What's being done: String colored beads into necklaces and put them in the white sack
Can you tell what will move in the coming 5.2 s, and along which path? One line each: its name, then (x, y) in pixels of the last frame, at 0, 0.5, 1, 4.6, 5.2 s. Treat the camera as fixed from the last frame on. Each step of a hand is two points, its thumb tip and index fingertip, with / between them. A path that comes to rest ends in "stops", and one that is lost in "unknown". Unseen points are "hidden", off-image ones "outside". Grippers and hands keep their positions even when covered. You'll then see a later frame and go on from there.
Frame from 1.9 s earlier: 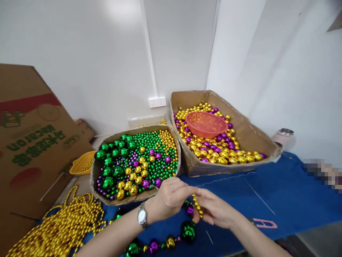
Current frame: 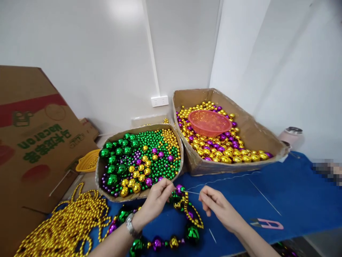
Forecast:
green, purple and gold bead necklace: (174, 225) (173, 227) (176, 224) (167, 223) (169, 209)
left hand: (174, 185)/(174, 193) (178, 184)/(178, 191) (186, 171)/(188, 176) (177, 182)/(175, 189) (174, 195)/(174, 201)
right hand: (198, 193)/(201, 201) (212, 178)/(211, 186) (199, 182)/(193, 177) (175, 199)/(174, 184) (181, 192)/(178, 193)

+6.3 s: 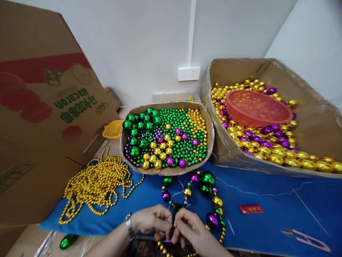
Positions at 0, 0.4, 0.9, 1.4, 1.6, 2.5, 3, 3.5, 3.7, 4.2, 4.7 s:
green, purple and gold bead necklace: (197, 203) (201, 203) (206, 202) (205, 202) (205, 202) (204, 203) (205, 202) (206, 203) (207, 205) (213, 203) (214, 202)
left hand: (172, 228)/(170, 230) (185, 189)/(183, 194) (184, 188)/(181, 188) (182, 187)/(181, 190) (181, 189)/(185, 196) (176, 188)/(174, 195) (171, 176)/(169, 183) (179, 180)/(184, 182) (192, 189)/(192, 192) (185, 182)/(185, 188) (187, 186)/(187, 193)
right hand: (176, 219)/(176, 226) (199, 185)/(198, 190) (192, 187)/(190, 191) (188, 182)/(187, 187) (189, 182)/(189, 181) (201, 184)/(202, 191) (207, 182)/(209, 192) (207, 192)/(204, 193) (193, 182)/(187, 184) (191, 186)/(187, 188) (184, 190)/(181, 193)

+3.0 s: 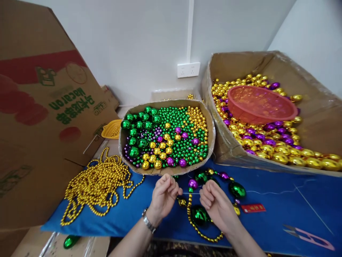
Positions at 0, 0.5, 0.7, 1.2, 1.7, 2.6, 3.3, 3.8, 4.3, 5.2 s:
green, purple and gold bead necklace: (206, 203) (207, 205) (208, 207) (214, 204) (215, 203) (209, 205) (216, 209) (225, 205) (226, 201) (221, 202)
pink thread snips: (310, 237) (310, 237) (310, 237) (310, 237) (310, 237) (310, 237) (310, 237) (310, 237) (305, 232) (240, 207)
left hand: (171, 177)/(169, 184) (179, 181)/(184, 184) (192, 191)/(192, 193) (185, 183)/(185, 189) (187, 188)/(188, 194) (178, 186)/(176, 193) (217, 195)/(220, 199) (218, 210)/(236, 214) (218, 200)/(233, 194) (218, 202)/(237, 189)
right hand: (208, 183)/(210, 193) (208, 193)/(204, 195) (193, 184)/(187, 185) (191, 187)/(187, 189) (184, 191)/(182, 194) (215, 185)/(216, 194) (230, 202)/(225, 208) (267, 190)/(253, 191) (327, 249)/(300, 227) (233, 206)/(226, 203)

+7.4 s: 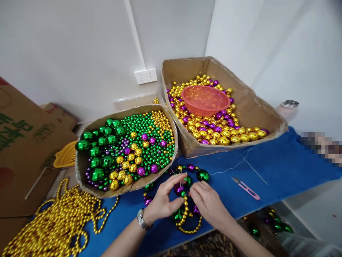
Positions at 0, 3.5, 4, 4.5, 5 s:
long white thread: (227, 170) (227, 170) (227, 170) (207, 177) (203, 180)

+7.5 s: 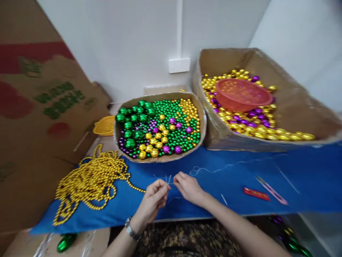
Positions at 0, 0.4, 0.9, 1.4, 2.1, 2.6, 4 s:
long strand of small gold beads: (92, 182) (107, 172) (92, 181) (89, 182) stops
long white thread: (216, 170) (218, 168) (220, 171) (218, 172) (217, 171) (218, 172) (223, 172)
left hand: (168, 185)/(168, 189) (194, 186)/(193, 191) (196, 194)/(191, 201) (182, 185)/(182, 189) (183, 185)/(182, 190) (182, 188)/(181, 192) (176, 185)/(179, 184)
right hand: (176, 182)/(176, 183) (284, 232)/(300, 245) (195, 199)/(187, 190) (196, 184)/(188, 184) (186, 191)/(178, 184) (189, 185)/(186, 186) (204, 169)/(202, 171)

